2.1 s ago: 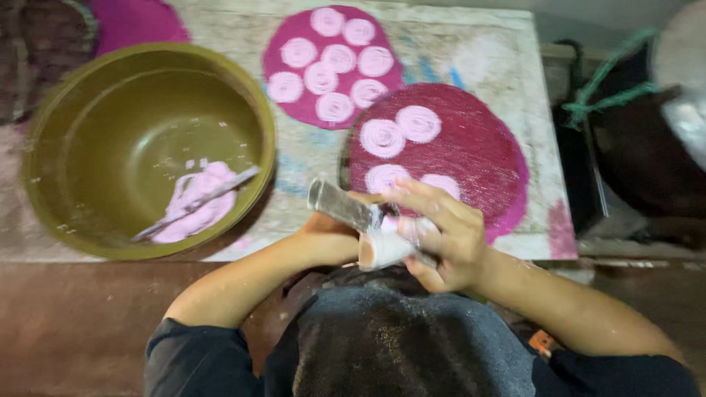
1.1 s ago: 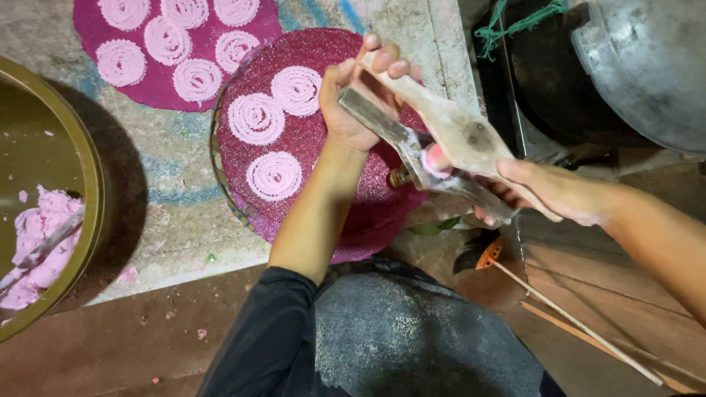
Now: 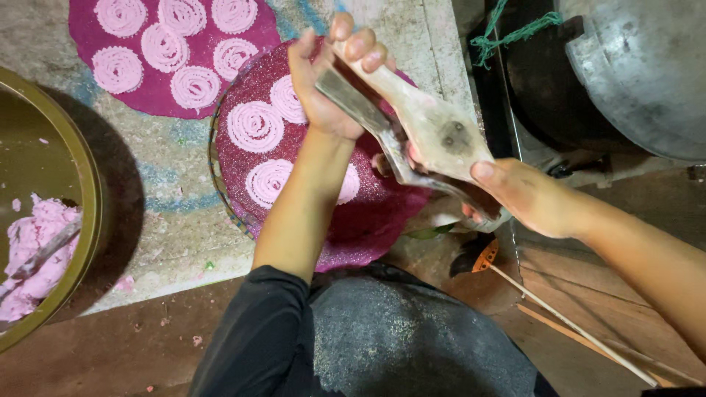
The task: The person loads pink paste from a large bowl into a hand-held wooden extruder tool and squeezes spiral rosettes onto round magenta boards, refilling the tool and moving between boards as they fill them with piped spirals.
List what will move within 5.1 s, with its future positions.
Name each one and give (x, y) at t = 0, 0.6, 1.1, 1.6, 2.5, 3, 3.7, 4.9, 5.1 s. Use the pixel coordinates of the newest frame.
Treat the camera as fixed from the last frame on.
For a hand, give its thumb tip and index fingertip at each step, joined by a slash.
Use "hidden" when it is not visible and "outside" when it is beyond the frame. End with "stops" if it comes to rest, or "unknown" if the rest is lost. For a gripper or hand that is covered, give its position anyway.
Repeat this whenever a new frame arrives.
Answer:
wooden extruder press with brass nozzle: (438, 143) (449, 145) (442, 149) (461, 119) (460, 104) (504, 126) (484, 110) (372, 90) (383, 96)
left hand: (310, 35)/(337, 41) (328, 42)/(358, 48) (322, 39)/(352, 50) (398, 39)/(421, 41) (404, 120)/(411, 106) (368, 144)/(371, 136) (10, 165)/outside outside outside/(273, 9)
right hand: (485, 164)/(464, 205) (500, 165)/(490, 216) (490, 172)/(486, 224) (506, 149)/(485, 177) (500, 144)/(470, 156) (540, 173)/(488, 152) (527, 156)/(469, 139) (414, 106)/(418, 142) (428, 113)/(440, 157)

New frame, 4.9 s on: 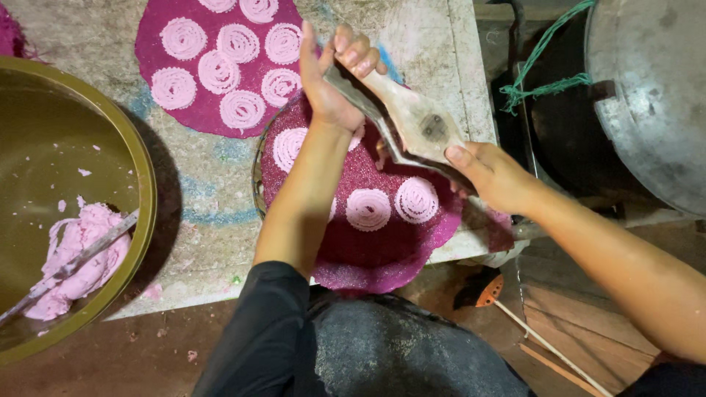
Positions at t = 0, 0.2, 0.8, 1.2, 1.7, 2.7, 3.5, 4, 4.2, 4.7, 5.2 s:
wooden extruder press with brass nozzle: (419, 132) (429, 139) (431, 119) (444, 122) (441, 126) (460, 89) (505, 138) (461, 129) (462, 133) (501, 115) (497, 105)
left hand: (297, 16)/(336, 46) (302, 30)/(340, 58) (300, 2)/(342, 29) (317, 16)/(356, 41) (319, 22)/(353, 46) (375, 126)/(375, 112) (366, 149)/(367, 125) (372, 11)/(401, 45) (373, 15)/(402, 48) outside/(427, 27) outside/(427, 12)
right hand: (456, 149)/(452, 181) (467, 156)/(472, 197) (468, 136)/(470, 177) (479, 137)/(486, 179) (475, 140)/(481, 179) (496, 114)/(466, 131) (552, 175)/(491, 171) (489, 144)/(482, 164) (487, 144)/(484, 173) (531, 133)/(521, 158) (532, 122)/(515, 143)

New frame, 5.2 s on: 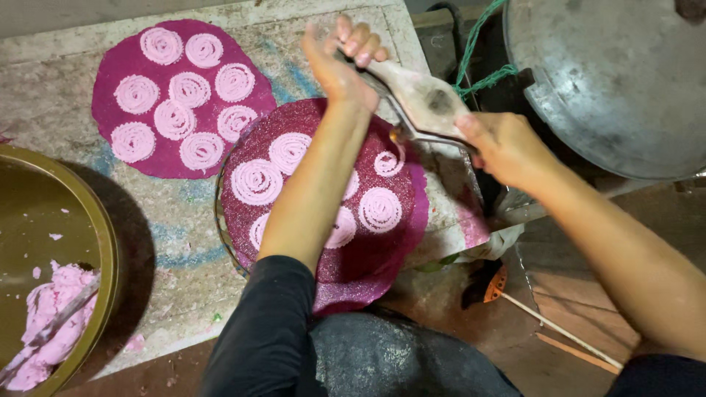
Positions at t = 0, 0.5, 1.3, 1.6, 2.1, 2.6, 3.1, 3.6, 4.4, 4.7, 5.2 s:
wooden extruder press with brass nozzle: (428, 108) (416, 107) (502, 105) (477, 124) (516, 206) (438, 157) (364, 150) (203, 234) (190, 270) stops
pink paste rosette: (350, 183) (350, 183) (350, 183) (350, 183) (350, 183) (350, 183) (350, 183) (350, 183) (350, 183) (334, 173) (196, 194)
small pink paste coil: (387, 163) (387, 163) (388, 166) (391, 167) (384, 144) outside hidden hidden hidden hidden hidden
left hand: (307, 13)/(342, 36) (297, 12)/(332, 34) (391, 118)/(417, 126) (398, 150)/(401, 127) (387, 127)/(393, 116) outside outside outside (58, 337)/(50, 314) (79, 341)/(71, 317) (14, 381)/outside
right hand: (463, 119)/(458, 140) (449, 119)/(448, 132) (540, 130)/(513, 158) (496, 146)/(486, 171) (522, 233)/(485, 242) (446, 188)/(436, 187) (393, 189)/(393, 202) (261, 263)/(261, 264) (315, 215)/(309, 206) (323, 184)/(333, 152) (222, 182)/(202, 170)

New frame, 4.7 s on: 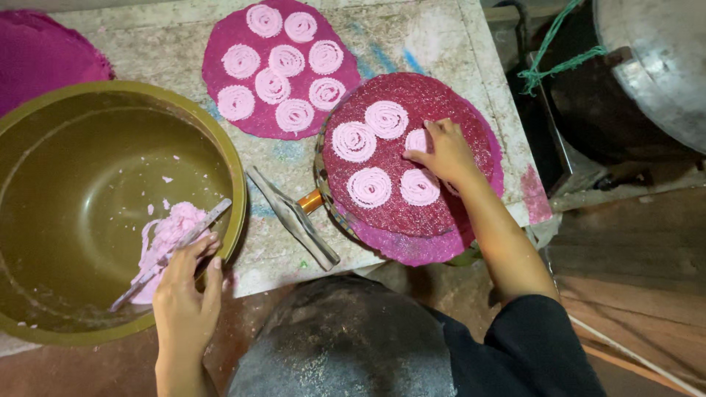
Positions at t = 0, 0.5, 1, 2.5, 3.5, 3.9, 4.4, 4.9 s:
wooden extruder press with brass nozzle: (293, 216) (293, 216) hidden (307, 217) outside outside outside outside
large olive-green bowl: (108, 213) (108, 213) (108, 213) (135, 208) (155, 195) stops
pink paste rosette: (419, 143) (346, 129) hidden hidden hidden hidden hidden hidden
left hand: (214, 260)/(208, 238) (170, 284)/(155, 264) (41, 326)/(19, 311) (1, 267)/outside outside outside outside outside
right hand: (407, 154)/(420, 124) (371, 120)/(357, 107) (140, 191)/(118, 171) (326, 250)/(339, 224) (59, 274)/(16, 238) outside outside outside

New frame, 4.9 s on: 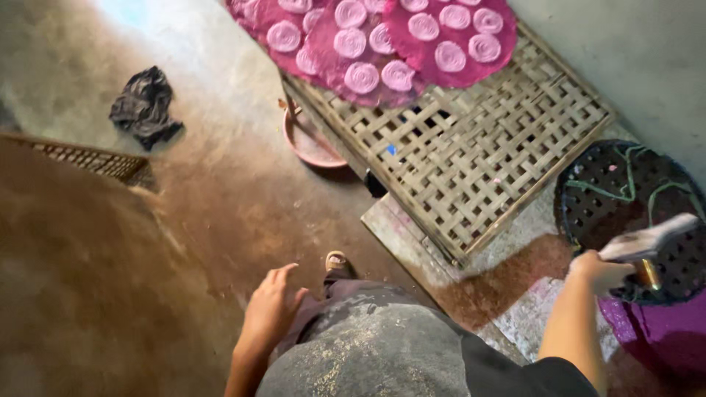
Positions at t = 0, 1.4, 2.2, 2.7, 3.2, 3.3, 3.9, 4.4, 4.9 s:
wooden extruder press with brass nozzle: (638, 247) outside outside outside outside outside outside outside outside
left hand: (302, 293)/(289, 266) (415, 386)/(431, 390) outside outside outside outside outside outside outside
right hand: (599, 245)/(649, 258) outside outside outside outside outside outside outside outside

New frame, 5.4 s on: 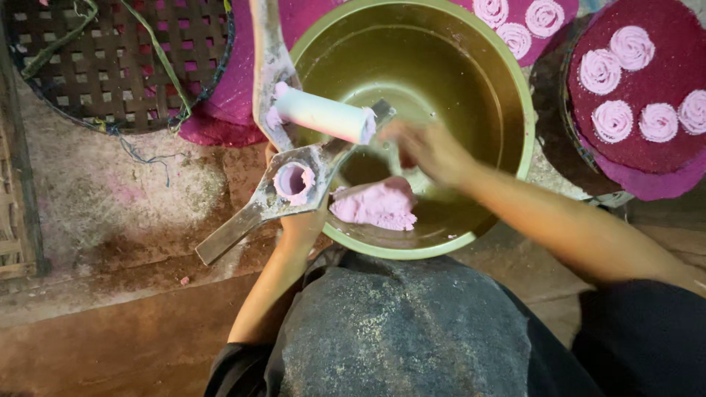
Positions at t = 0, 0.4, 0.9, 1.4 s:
wooden extruder press with brass nozzle: (292, 158) (293, 157) (347, 142) (339, 220)
lump of pink paste: (377, 204) (342, 200) (378, 198) hidden
left hand: (325, 180)/(315, 164) (325, 176)/(308, 161) (350, 186)/(353, 168) (372, 241)/(363, 195)
right hand: (398, 140)/(383, 147) (345, 217)/(336, 179) (403, 94)/(350, 65) (376, 249)/(352, 188)

